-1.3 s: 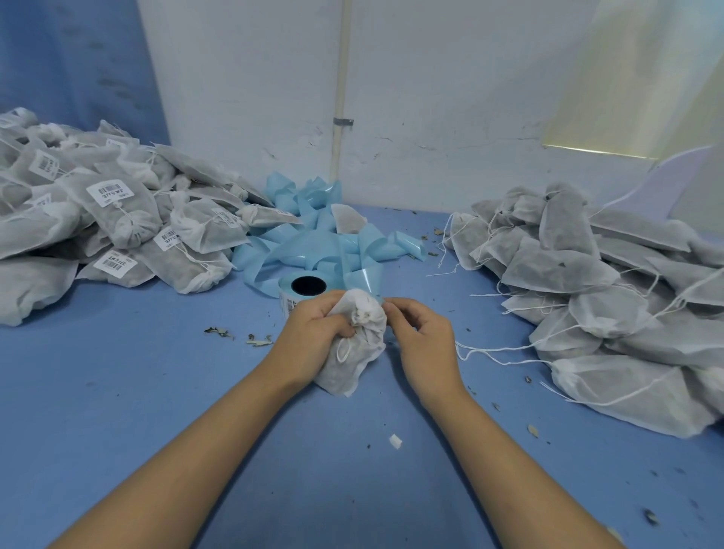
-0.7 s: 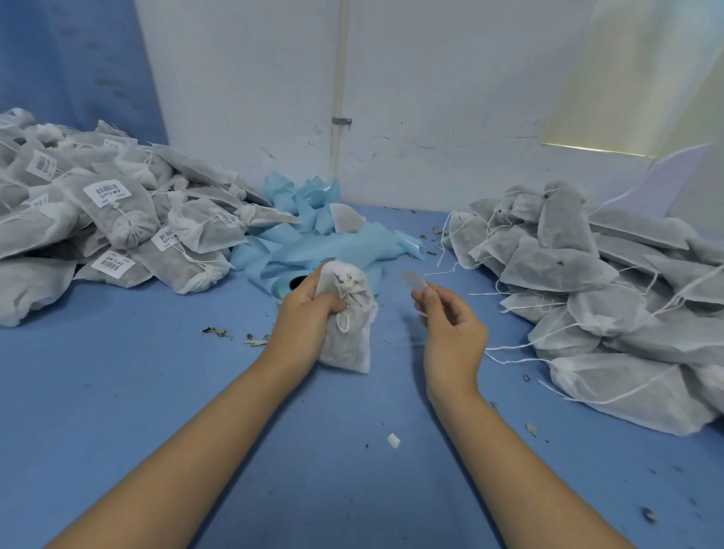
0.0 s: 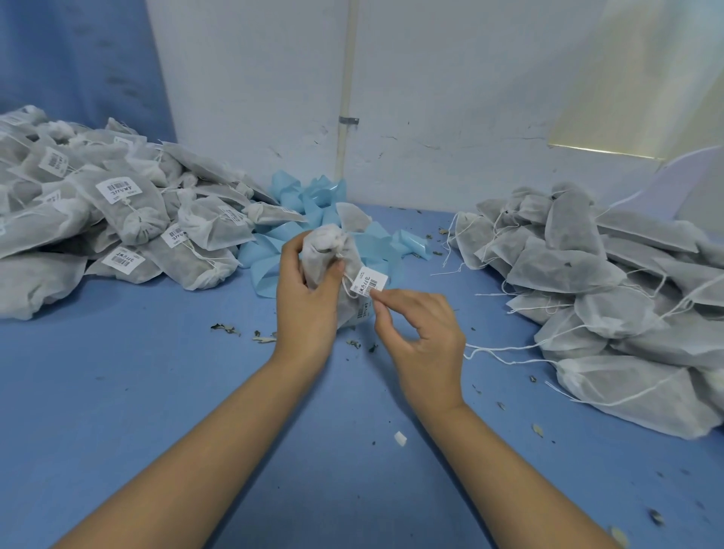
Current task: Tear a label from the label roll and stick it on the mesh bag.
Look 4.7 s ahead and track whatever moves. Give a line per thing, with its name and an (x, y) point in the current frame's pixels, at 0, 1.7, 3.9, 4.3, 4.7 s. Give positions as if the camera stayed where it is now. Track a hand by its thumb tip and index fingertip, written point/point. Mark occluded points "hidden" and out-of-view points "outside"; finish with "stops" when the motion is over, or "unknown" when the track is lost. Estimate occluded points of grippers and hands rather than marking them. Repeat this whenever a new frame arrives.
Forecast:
white mesh drawstring bag: (334, 272) (388, 276) (156, 173) stops
white mesh drawstring bag: (562, 268) (562, 268) (462, 287) (449, 282) (434, 289)
white barcode label: (369, 282) (389, 299) (175, 166) stops
left hand: (342, 257)/(324, 232) (383, 290)/(388, 299) (413, 265)/(400, 291) (401, 306)/(414, 306) (399, 318)/(414, 303)
right hand: (382, 298)/(376, 289) (402, 290)/(390, 293) (417, 310)/(410, 308) (434, 293)/(425, 299) (410, 306)/(401, 315)

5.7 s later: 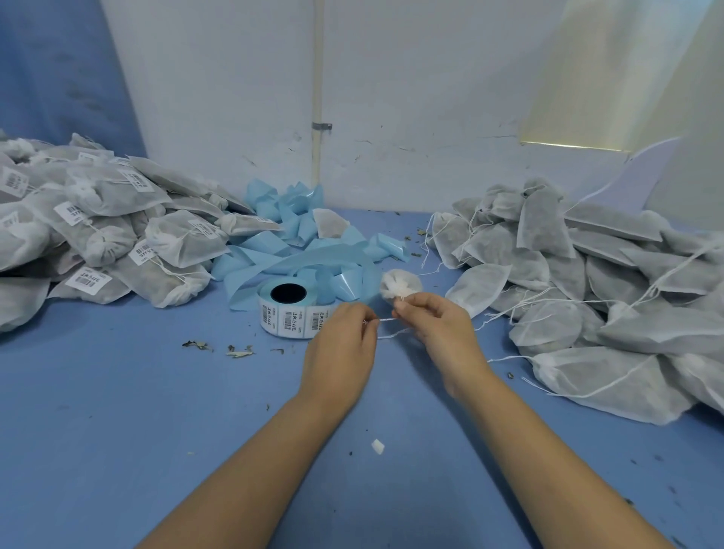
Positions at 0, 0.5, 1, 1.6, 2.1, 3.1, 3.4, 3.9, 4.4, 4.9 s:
white mesh drawstring bag: (400, 285) (396, 294) (386, 278) (405, 298) (399, 304) (400, 301) (398, 302) (394, 299) stops
left hand: (372, 314)/(373, 320) (373, 309)/(365, 315) (381, 304)/(391, 290) (396, 319)/(400, 330) (363, 293)/(369, 303) (381, 305)/(387, 304) (386, 307)/(393, 305) (378, 304)/(388, 302) (380, 304)/(389, 300) (371, 303)/(381, 301)
right hand: (395, 302)/(393, 306) (404, 308)/(397, 324) (401, 332)/(391, 297) (411, 304)/(403, 291) (389, 312)/(384, 306) (399, 307)/(406, 310) (402, 305)/(409, 309) (390, 307)/(389, 310) (390, 296)/(376, 325) (380, 313)/(392, 324)

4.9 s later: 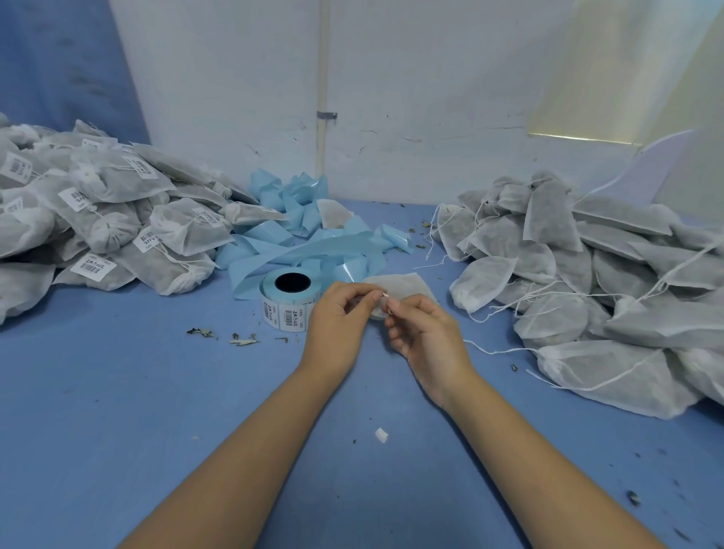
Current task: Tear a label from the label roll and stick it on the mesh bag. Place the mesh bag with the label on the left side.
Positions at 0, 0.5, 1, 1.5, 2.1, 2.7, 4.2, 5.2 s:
white mesh drawstring bag: (398, 291) (390, 298) (373, 293) (352, 286) (357, 279) (329, 311) (332, 331) (291, 262)
left hand: (376, 293)/(386, 292) (378, 294)/(379, 297) (333, 291)/(334, 250) (310, 261)/(323, 259) (369, 274)/(331, 257) (319, 305)/(314, 299) (316, 331)/(312, 332) (299, 260)/(279, 232)
right hand: (385, 303)/(396, 314) (422, 287)/(425, 295) (401, 293)/(398, 295) (381, 304)/(393, 305) (384, 300)/(396, 303) (369, 308)/(378, 267) (366, 297)/(359, 289) (358, 275)/(350, 268)

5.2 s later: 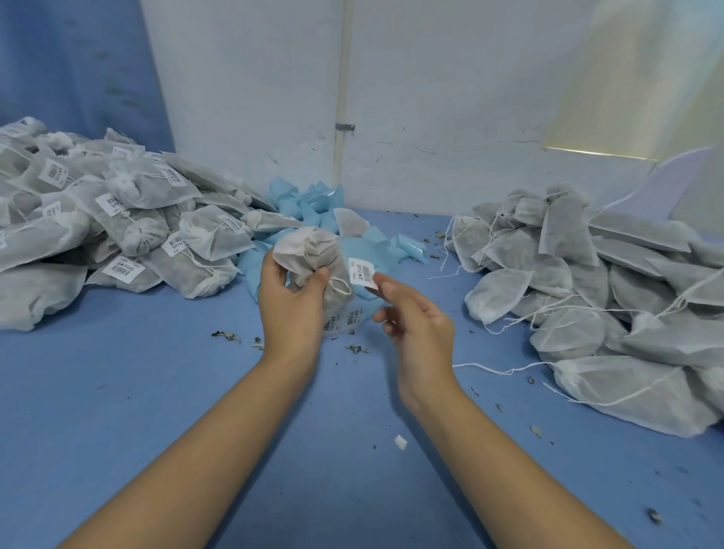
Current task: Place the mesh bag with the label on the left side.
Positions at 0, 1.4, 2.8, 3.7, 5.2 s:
white mesh drawstring bag: (313, 269) (382, 271) (243, 200) stops
white mesh drawstring bag: (498, 294) (498, 294) (500, 291) (402, 291) (431, 293)
white barcode label: (362, 273) (378, 291) hidden hidden hidden
left hand: (322, 268)/(304, 241) (367, 287)/(374, 286) (387, 297)/(408, 291) (379, 305)/(390, 298) (404, 325)/(409, 323)
right hand: (380, 284)/(373, 277) (390, 283)/(385, 285) (463, 312)/(481, 290) (405, 303)/(385, 287) (432, 306)/(423, 304)

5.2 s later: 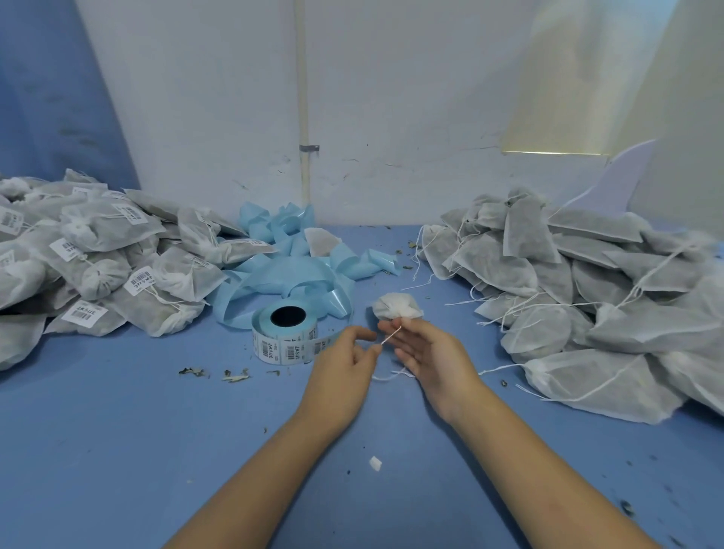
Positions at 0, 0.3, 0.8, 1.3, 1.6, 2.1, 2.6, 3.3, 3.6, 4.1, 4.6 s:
white mesh drawstring bag: (397, 308) (391, 308) (368, 296) (374, 309) (381, 324) (375, 327) (378, 317) (377, 319) (379, 318) (369, 328) (362, 301)
left hand: (375, 342)/(380, 339) (357, 333)/(354, 340) (376, 340)/(381, 343) (387, 345)/(389, 346) (393, 349)/(395, 353) (358, 324)/(364, 336) (364, 326)/(373, 333) (374, 330)/(383, 337) (378, 332)/(385, 340) (352, 351)/(378, 324) (337, 295)/(342, 280)
right hand: (400, 320)/(391, 319) (398, 326)/(392, 340) (398, 344)/(391, 299) (403, 330)/(390, 302) (404, 324)/(403, 315) (371, 342)/(367, 346) (370, 343)/(376, 342) (405, 320)/(407, 323) (410, 317)/(414, 320) (418, 321)/(412, 320) (385, 320)/(399, 320)

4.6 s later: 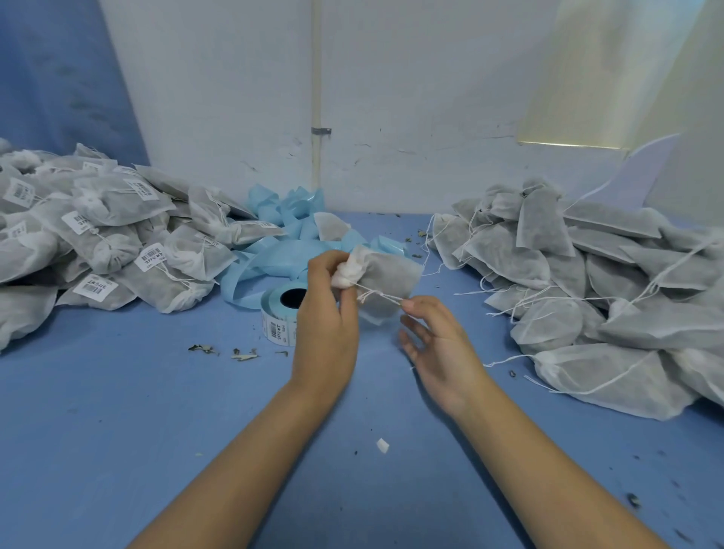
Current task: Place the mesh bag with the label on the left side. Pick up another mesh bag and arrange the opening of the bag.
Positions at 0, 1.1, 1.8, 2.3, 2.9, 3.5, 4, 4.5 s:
white mesh drawstring bag: (378, 283) (334, 292) (321, 352) (335, 358) (330, 329) (305, 283) (307, 284) (348, 285)
white barcode label: hidden hidden (357, 319) (375, 309) (396, 298) (344, 287) (330, 306) (352, 317)
label roll with blue backing: (283, 312) (283, 312) (296, 301) (303, 304) hidden hidden hidden hidden
left hand: (350, 277)/(356, 261) (326, 280)/(326, 260) (311, 322)/(332, 328) (322, 345)/(347, 332) (315, 318)/(330, 295) (310, 274)/(295, 257) (309, 269)/(302, 261) (352, 277)/(350, 281)
right hand: (396, 305)/(410, 305) (365, 340)/(366, 308) (383, 308)/(377, 310) (359, 321)/(357, 310) (414, 300)/(403, 295) (354, 305)/(348, 286) (336, 326)/(333, 309) (356, 305)/(354, 298)

